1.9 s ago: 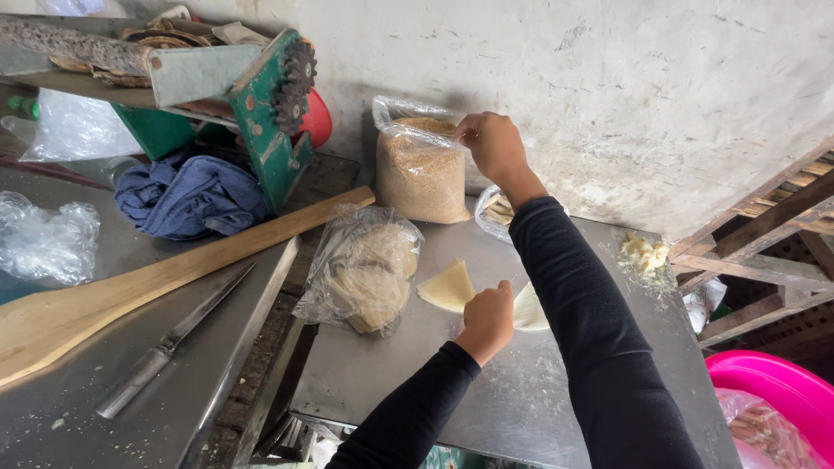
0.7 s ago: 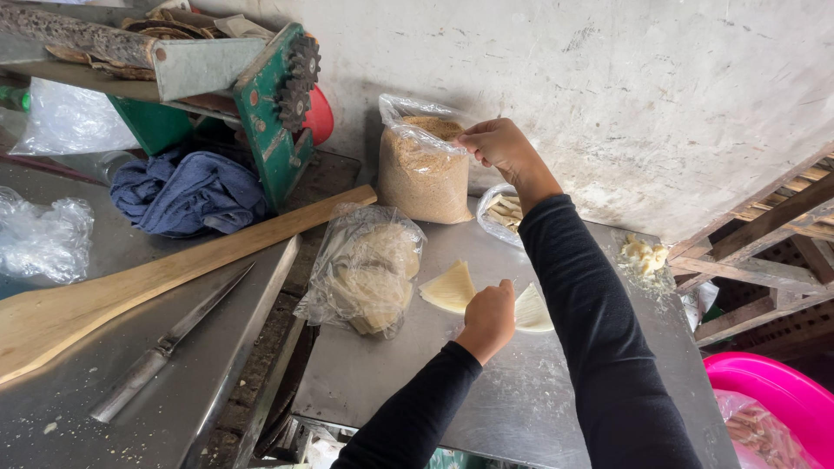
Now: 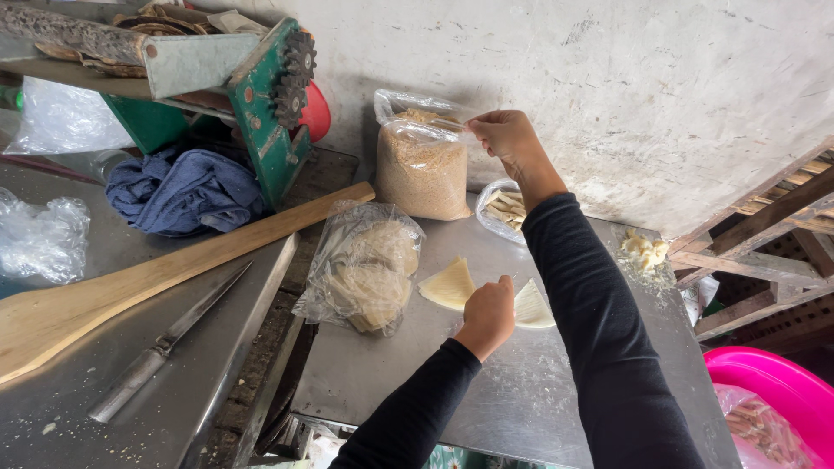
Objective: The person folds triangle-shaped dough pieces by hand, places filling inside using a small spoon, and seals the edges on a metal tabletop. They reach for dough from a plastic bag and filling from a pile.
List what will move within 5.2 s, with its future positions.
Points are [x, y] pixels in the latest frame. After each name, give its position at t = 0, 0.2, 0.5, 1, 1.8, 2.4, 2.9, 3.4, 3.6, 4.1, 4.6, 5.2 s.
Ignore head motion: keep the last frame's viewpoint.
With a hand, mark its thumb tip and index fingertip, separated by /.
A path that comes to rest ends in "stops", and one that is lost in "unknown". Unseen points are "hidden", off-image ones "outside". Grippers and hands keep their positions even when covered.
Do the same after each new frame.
small clear plastic spoon: [444, 124] [454, 115] [503, 139] [564, 294] [573, 326] [596, 308] [534, 217] [473, 126] hidden hidden hidden hidden
triangular dough wrapper: [532, 307] [532, 307] [532, 307] [532, 307] [538, 311] [536, 316] [539, 317] [539, 317] [539, 317] [547, 312] stops
left hand: [510, 308]/[503, 296] [503, 309]/[502, 297] [514, 312]/[505, 293] [514, 315]/[507, 292] [519, 316]/[515, 291] [513, 307]/[509, 292] [515, 308]/[514, 289] [529, 316]/[521, 287] [527, 312]/[520, 284] [533, 313]/[532, 282] [537, 314]/[534, 279] [539, 332]/[553, 296]
right hand: [470, 125]/[468, 127] [487, 126]/[485, 125] [543, 149]/[537, 150] [605, 300]/[598, 299] [611, 334]/[604, 325] [620, 328]/[619, 315] [572, 218]/[571, 207] [495, 120]/[494, 128] [557, 215]/[560, 220] [568, 331]/[569, 322] [551, 317]/[548, 309] [550, 333]/[545, 321]

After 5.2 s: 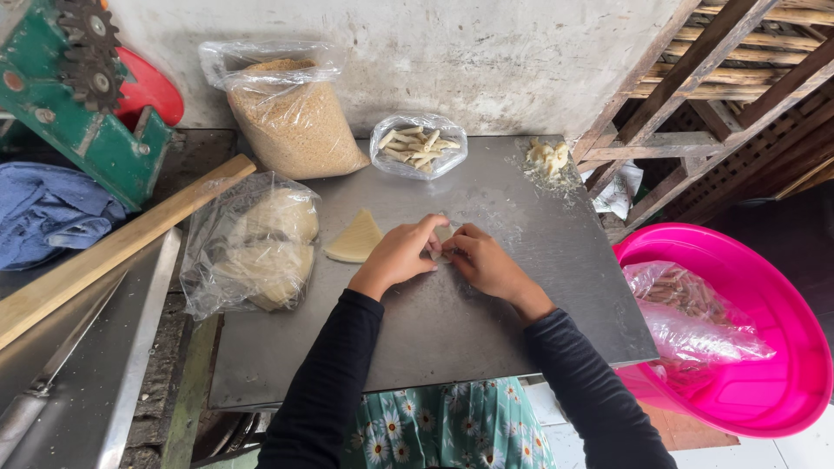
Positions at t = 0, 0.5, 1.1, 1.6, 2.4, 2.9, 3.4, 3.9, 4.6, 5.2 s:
triangular dough wrapper: [443, 242] [444, 235] [443, 239] [437, 234] [445, 229] [440, 218] [432, 193] [430, 129] hidden hidden
left hand: [439, 262]/[444, 223] [442, 255]/[441, 227] [441, 247]/[438, 226] [438, 238]/[432, 219] [441, 232]/[437, 217] [425, 211]/[417, 191] [439, 196]/[429, 182] [437, 135]/[428, 110] [353, 227]/[345, 208] [349, 232]/[338, 213]
right hand: [450, 260]/[444, 249] [448, 249]/[446, 245] [449, 247]/[453, 242] [444, 240]/[449, 236] [451, 235]/[451, 229] [446, 213]/[453, 205] [468, 162]/[475, 167] [477, 165]/[479, 168] [453, 229]/[423, 217] [446, 244]/[418, 233]

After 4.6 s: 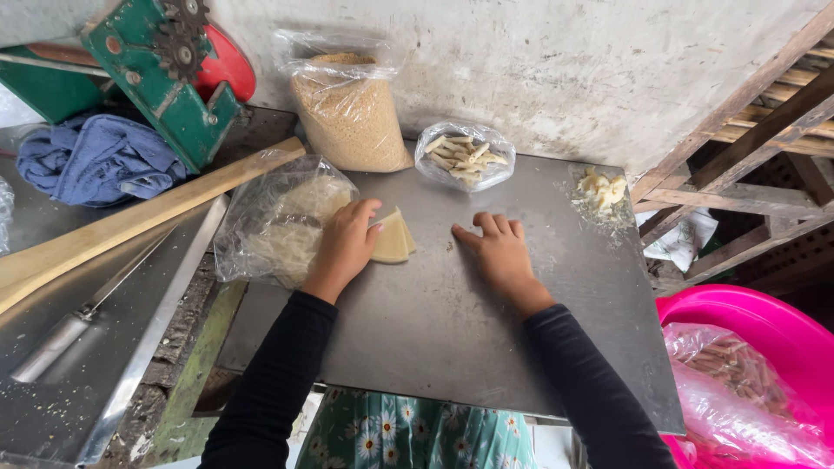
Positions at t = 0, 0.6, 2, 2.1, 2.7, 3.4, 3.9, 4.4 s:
triangular dough wrapper: [390, 237] [392, 234] [469, 253] [468, 251] [475, 255] stops
left hand: [382, 224]/[378, 204] [378, 228]/[371, 208] [451, 252]/[445, 230] [452, 252]/[446, 231] [457, 251]/[453, 230] stops
right hand: [482, 244]/[455, 227] [472, 258]/[446, 241] [496, 272]/[465, 257] [492, 274]/[466, 257] [630, 223]/[613, 195] [615, 226]/[600, 205] [508, 247]/[477, 227] [505, 242]/[479, 222]

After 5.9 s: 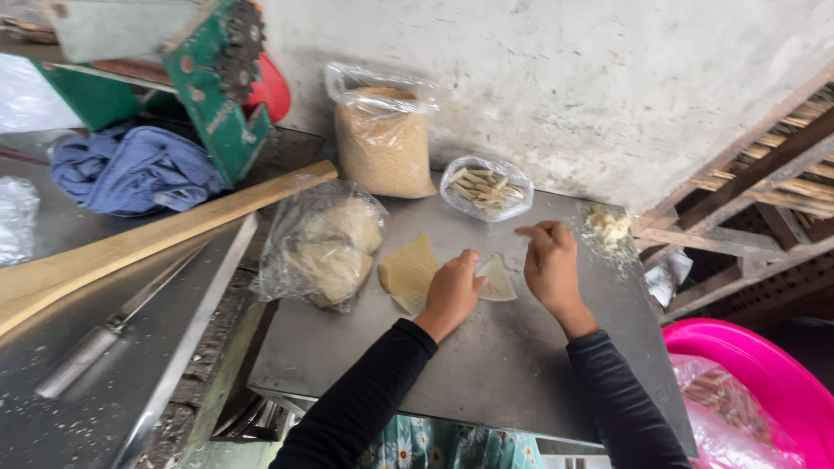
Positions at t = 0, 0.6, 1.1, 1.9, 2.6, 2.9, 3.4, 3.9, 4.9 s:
small clear plastic spoon: hidden [394, 98] [396, 89] [393, 99] [405, 85] [424, 83] [478, 123] [524, 271] [518, 288]
clear plastic bag of dough wrappers: [323, 245] [323, 245] [323, 245] [323, 245] [323, 245] [346, 249] [321, 243] [340, 243] [340, 243]
left hand: [484, 278]/[475, 257] [478, 281]/[470, 260] [477, 278]/[468, 258] [475, 279]/[468, 259] [480, 280]/[471, 261] [483, 271]/[472, 255] [379, 193]/[364, 179] [462, 251]/[457, 230] [465, 241]/[466, 224]
right hand: [535, 250]/[516, 233] [406, 100]/[406, 97] [417, 86]/[413, 84] [405, 101]/[403, 95] [436, 93]/[436, 88] [454, 94]/[454, 87] [513, 134]/[514, 128] [555, 279]/[554, 273] [548, 298]/[544, 286]

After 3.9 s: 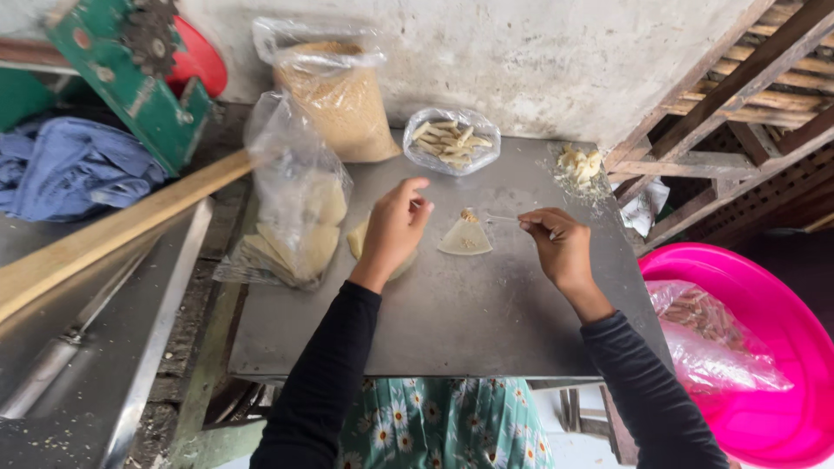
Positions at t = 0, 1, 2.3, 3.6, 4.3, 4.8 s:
small clear plastic spoon: [493, 218] [488, 236] [494, 241] hidden hidden hidden
left hand: [427, 205]/[420, 184] [427, 194]/[427, 176] [296, 165]/[281, 152] [442, 231]/[435, 215] [452, 226]/[447, 209] [465, 238]/[460, 210]
right hand: [524, 222]/[523, 216] [519, 242]/[514, 231] [524, 241]/[521, 233] [443, 49]/[444, 51] [493, 246]/[491, 238] [481, 234]/[484, 228]

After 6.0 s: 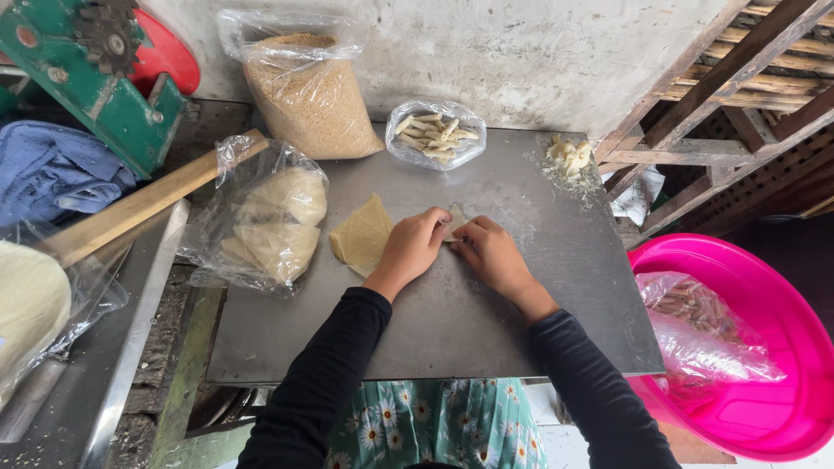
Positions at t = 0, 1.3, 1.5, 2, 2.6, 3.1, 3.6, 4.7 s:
triangular dough wrapper: [453, 224] [450, 222] [448, 225] [449, 222] [449, 219] [446, 213] [447, 214] [432, 180]
left hand: [450, 232]/[447, 219] [450, 231]/[445, 217] [449, 229]/[437, 209] [450, 225]/[446, 210] [446, 223]/[445, 196] [448, 212]/[436, 186] [443, 213]/[434, 191] [430, 179]/[427, 170]
right hand: [453, 246]/[456, 236] [454, 233]/[459, 233] [451, 233]/[463, 230] [454, 231]/[457, 228] [456, 233]/[458, 223] [453, 215]/[456, 211] [455, 216]/[460, 212] [457, 196]/[468, 176]

